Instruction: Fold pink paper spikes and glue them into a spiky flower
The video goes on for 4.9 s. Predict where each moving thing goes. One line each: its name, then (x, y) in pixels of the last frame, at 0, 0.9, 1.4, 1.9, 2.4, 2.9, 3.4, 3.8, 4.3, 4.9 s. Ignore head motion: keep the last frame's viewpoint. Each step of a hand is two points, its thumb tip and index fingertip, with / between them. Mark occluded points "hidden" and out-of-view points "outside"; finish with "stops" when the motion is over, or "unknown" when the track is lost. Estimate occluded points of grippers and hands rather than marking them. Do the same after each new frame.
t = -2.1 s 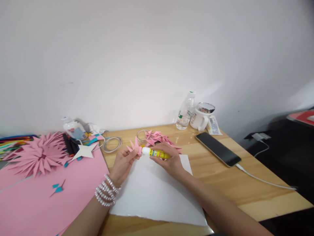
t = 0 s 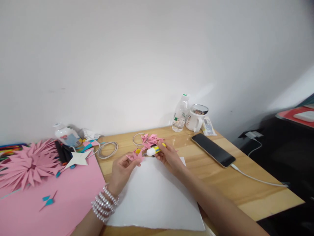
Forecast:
small pink paper spike flower: (136, 157) (146, 172) (148, 173) (149, 174) (149, 173) (148, 174) (147, 173) (144, 174) (144, 173) (142, 171)
left hand: (141, 160)/(139, 164) (139, 176)/(147, 170) (139, 179)/(148, 172) (140, 181)/(149, 173) (140, 180)/(148, 173) (139, 179)/(148, 172) (139, 177)/(147, 171) (137, 177)/(142, 170) (137, 175)/(142, 169) (135, 174)/(141, 169)
right hand: (158, 143)/(158, 146) (154, 152)/(156, 144) (154, 153)/(159, 138) (154, 153)/(159, 139) (154, 152)/(160, 141) (156, 150)/(162, 140) (156, 157)/(163, 142) (159, 151)/(167, 141) (158, 155)/(165, 147) (157, 155)/(164, 148)

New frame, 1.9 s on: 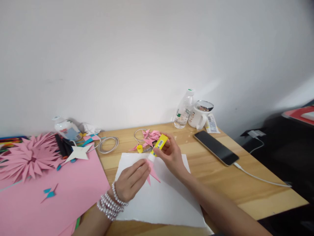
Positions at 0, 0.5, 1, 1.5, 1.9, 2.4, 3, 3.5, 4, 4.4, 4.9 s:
yellow glue stick: (158, 147) (157, 147) (159, 147) (160, 151) (163, 146) (160, 150) (159, 150) (166, 138) (165, 139) (153, 149) (157, 147)
small pink paper spike flower: (151, 170) (150, 170) (150, 170) (149, 170) (146, 170) (145, 169) (144, 167) (136, 157) (130, 152) (135, 153) (136, 153)
left hand: (141, 177)/(150, 170) (141, 176)/(150, 170) (141, 175)/(149, 169) (140, 174)/(148, 168) (138, 174)/(143, 166) (138, 172)/(144, 165) (136, 171)/(142, 166) (133, 159)/(137, 157) (134, 151)/(133, 154) (140, 155)/(137, 160) (141, 155)/(138, 161)
right hand: (156, 149)/(161, 135) (156, 149)/(162, 137) (158, 147)/(164, 137) (158, 153)/(166, 138) (161, 148)/(170, 138) (161, 152)/(167, 144) (159, 152)/(167, 145) (169, 135)/(164, 138) (158, 143)/(161, 144) (158, 152)/(151, 148) (157, 149)/(154, 147)

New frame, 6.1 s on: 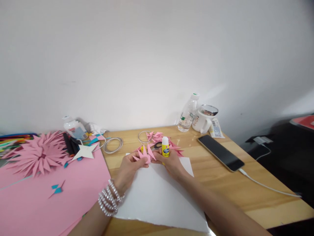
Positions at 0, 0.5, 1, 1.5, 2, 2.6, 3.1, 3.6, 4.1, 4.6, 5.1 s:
small pink paper spike flower: (144, 156) (144, 156) (144, 156) (145, 157) (145, 157) (144, 158) (146, 156) (146, 157) (148, 162) (147, 161) (148, 164)
folded pink paper spike: (151, 153) (149, 155) (149, 155) (150, 155) (150, 155) (150, 157) (151, 154) (152, 155) (153, 160) (152, 160) (153, 163)
left hand: (150, 158)/(150, 160) (148, 159)/(149, 161) (149, 160)/(149, 162) (150, 161)/(149, 163) (149, 161)/(148, 164) (149, 163)/(147, 167) (152, 163)/(150, 165) (154, 164)/(154, 164) (158, 169)/(157, 169) (157, 167)/(155, 172) (155, 166)/(153, 170)
right hand: (154, 154)/(159, 156) (153, 157)/(153, 156) (151, 159)/(151, 156) (151, 163)/(152, 157) (150, 163)/(153, 158) (150, 164)/(153, 160) (151, 162)/(160, 164) (152, 158)/(162, 161) stops

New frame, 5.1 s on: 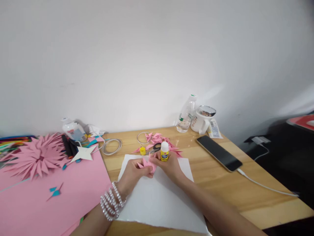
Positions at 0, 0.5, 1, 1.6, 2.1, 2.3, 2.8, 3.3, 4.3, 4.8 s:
yellow glue stick: (164, 152) (160, 154) (158, 155) (153, 159) (156, 155) (155, 157) (156, 158) (153, 157) (158, 153) (155, 158)
small pink paper spike flower: (147, 165) (142, 157) (144, 157) (136, 153) (136, 152) (136, 154) (137, 154) (135, 153) stops
folded pink paper spike: (152, 164) (147, 154) (148, 155) (141, 149) (139, 147) (140, 148) (141, 148) (139, 147) stops
left hand: (154, 167)/(152, 171) (148, 160)/(147, 164) (150, 163)/(149, 166) (143, 155)/(141, 159) (142, 154)/(141, 158) (142, 155)/(141, 160) (143, 155)/(142, 160) (142, 154)/(141, 158) stops
right hand: (151, 160)/(160, 162) (150, 160)/(156, 161) (149, 163)/(154, 161) (149, 164)/(149, 157) (152, 158)/(152, 153) (152, 158)/(151, 152) (152, 161)/(154, 155) (153, 160)/(153, 157) (157, 155)/(155, 153) (154, 160)/(152, 158)

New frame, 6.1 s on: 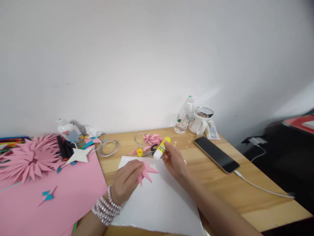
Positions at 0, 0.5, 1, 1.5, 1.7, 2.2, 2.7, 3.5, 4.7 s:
yellow glue stick: (162, 148) (156, 155) (157, 154) (156, 157) (158, 154) (158, 155) (155, 157) (159, 162) (170, 139)
small pink paper spike flower: (146, 172) (150, 176) (150, 180) (147, 179) (151, 180) (153, 183) (151, 181) (156, 188) (147, 177)
folded pink paper spike: (153, 170) (156, 177) (157, 182) (154, 178) (158, 182) (160, 186) (158, 183) (164, 192) (155, 176)
left hand: (140, 172)/(145, 170) (140, 181)/(149, 174) (139, 182)/(149, 176) (140, 182)/(147, 175) (140, 184)/(148, 177) (141, 185)/(150, 179) (142, 185)/(151, 179) (144, 191)/(154, 185) (141, 177)/(148, 175)
right hand: (165, 142)/(165, 147) (159, 148)/(158, 151) (160, 147)/(158, 152) (157, 150)/(157, 152) (160, 148)/(157, 149) (159, 148)/(154, 147) (155, 152)/(152, 151) (153, 151)/(154, 156) (173, 136)/(171, 137)

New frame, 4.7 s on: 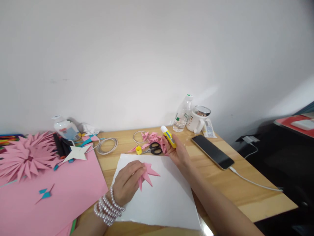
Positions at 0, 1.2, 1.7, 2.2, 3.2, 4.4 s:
yellow glue stick: (169, 137) (169, 140) (162, 150) (161, 152) stops
small pink paper spike flower: (147, 173) (130, 151) (136, 154) (138, 156) (140, 156) (141, 157)
folded pink paper spike: (154, 172) (132, 144) (140, 148) (142, 150) (143, 150) (144, 152)
folded pink paper spike: hidden (161, 143) (150, 152) stops
left hand: (141, 173)/(148, 171) (136, 152)/(134, 158) (143, 157)/(140, 164) (143, 159)/(140, 166) (144, 159)/(142, 167) (148, 162)/(149, 169)
right hand: (172, 133)/(170, 135) (160, 145)/(161, 147) (151, 154)/(150, 151) (149, 156)/(149, 157) (146, 159)/(145, 158) (148, 160)/(151, 164)

